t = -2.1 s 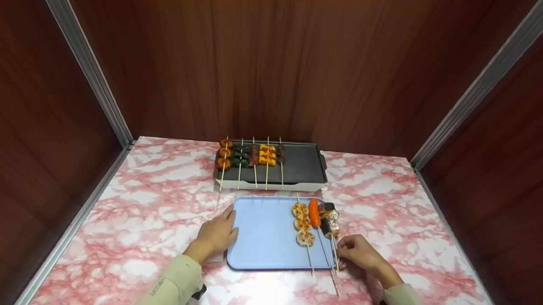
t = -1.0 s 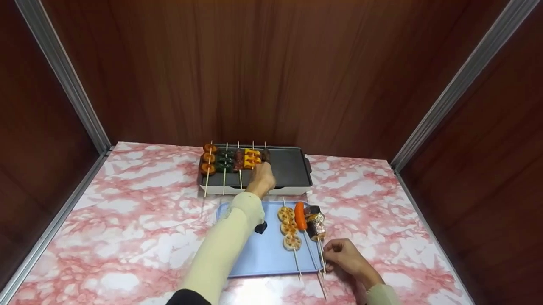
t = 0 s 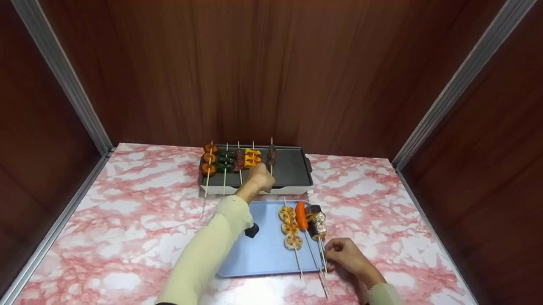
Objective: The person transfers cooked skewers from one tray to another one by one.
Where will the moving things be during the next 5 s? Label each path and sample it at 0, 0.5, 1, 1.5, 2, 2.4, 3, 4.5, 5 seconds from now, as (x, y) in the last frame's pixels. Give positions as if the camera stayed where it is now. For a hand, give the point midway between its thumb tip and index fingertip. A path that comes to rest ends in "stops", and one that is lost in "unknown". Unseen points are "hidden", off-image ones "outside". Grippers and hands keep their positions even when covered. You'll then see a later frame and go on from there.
dark brown meat skewer: (271, 158) (274, 170) (275, 191) (280, 218) (277, 224) stops
left hand: (273, 179) (279, 196) (280, 221) (284, 248) (284, 254) (285, 255) (286, 253) (265, 168) (260, 177)

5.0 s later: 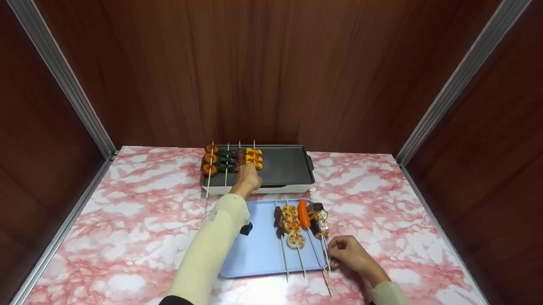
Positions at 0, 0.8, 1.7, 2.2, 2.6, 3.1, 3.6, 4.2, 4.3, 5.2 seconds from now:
yellow rice cake skewer: (255, 160) (261, 157) (270, 170) (269, 189) (268, 205) (267, 220) (268, 226) stops
left hand: (261, 177) (263, 176) (270, 195) (270, 215) (271, 231) (272, 247) (274, 254) (278, 254) (278, 254) (256, 194)

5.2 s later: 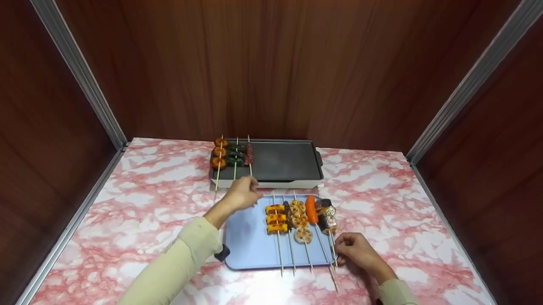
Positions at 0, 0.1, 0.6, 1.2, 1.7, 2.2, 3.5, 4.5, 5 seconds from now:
red meat skewer: (249, 157) (249, 157) (249, 157) (250, 155) (252, 154) (257, 156) (263, 195) (260, 224) (262, 225)
left hand: (264, 188) (263, 181) (256, 167) (255, 167) (253, 170) (259, 175) (262, 217) (266, 247) (268, 247)

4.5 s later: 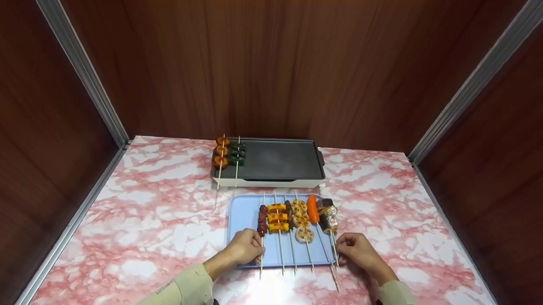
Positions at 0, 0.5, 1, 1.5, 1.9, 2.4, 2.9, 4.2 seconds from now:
green pepper skewer: (238, 156) (238, 156) (238, 156) (238, 156) (238, 156) (238, 156) (238, 156) (251, 171)
left hand: (268, 246) (269, 246) (265, 236) (251, 191) (236, 165) (239, 162) (240, 164) (253, 191)

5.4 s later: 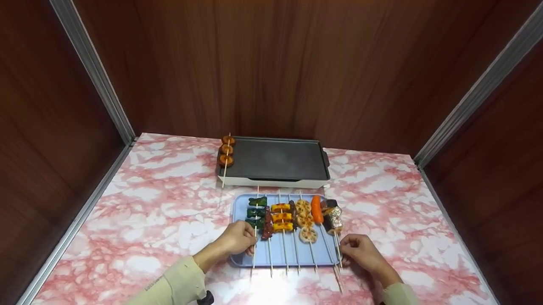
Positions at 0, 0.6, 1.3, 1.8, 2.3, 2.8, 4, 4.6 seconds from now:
orange-brown mushroom skewer: (227, 152) (227, 152) (227, 152) (227, 152) (227, 152) (227, 153) (232, 152) (231, 181)
left hand: (261, 237) (259, 242) (253, 231) (241, 181) (232, 162) (227, 168) (231, 176) (231, 208)

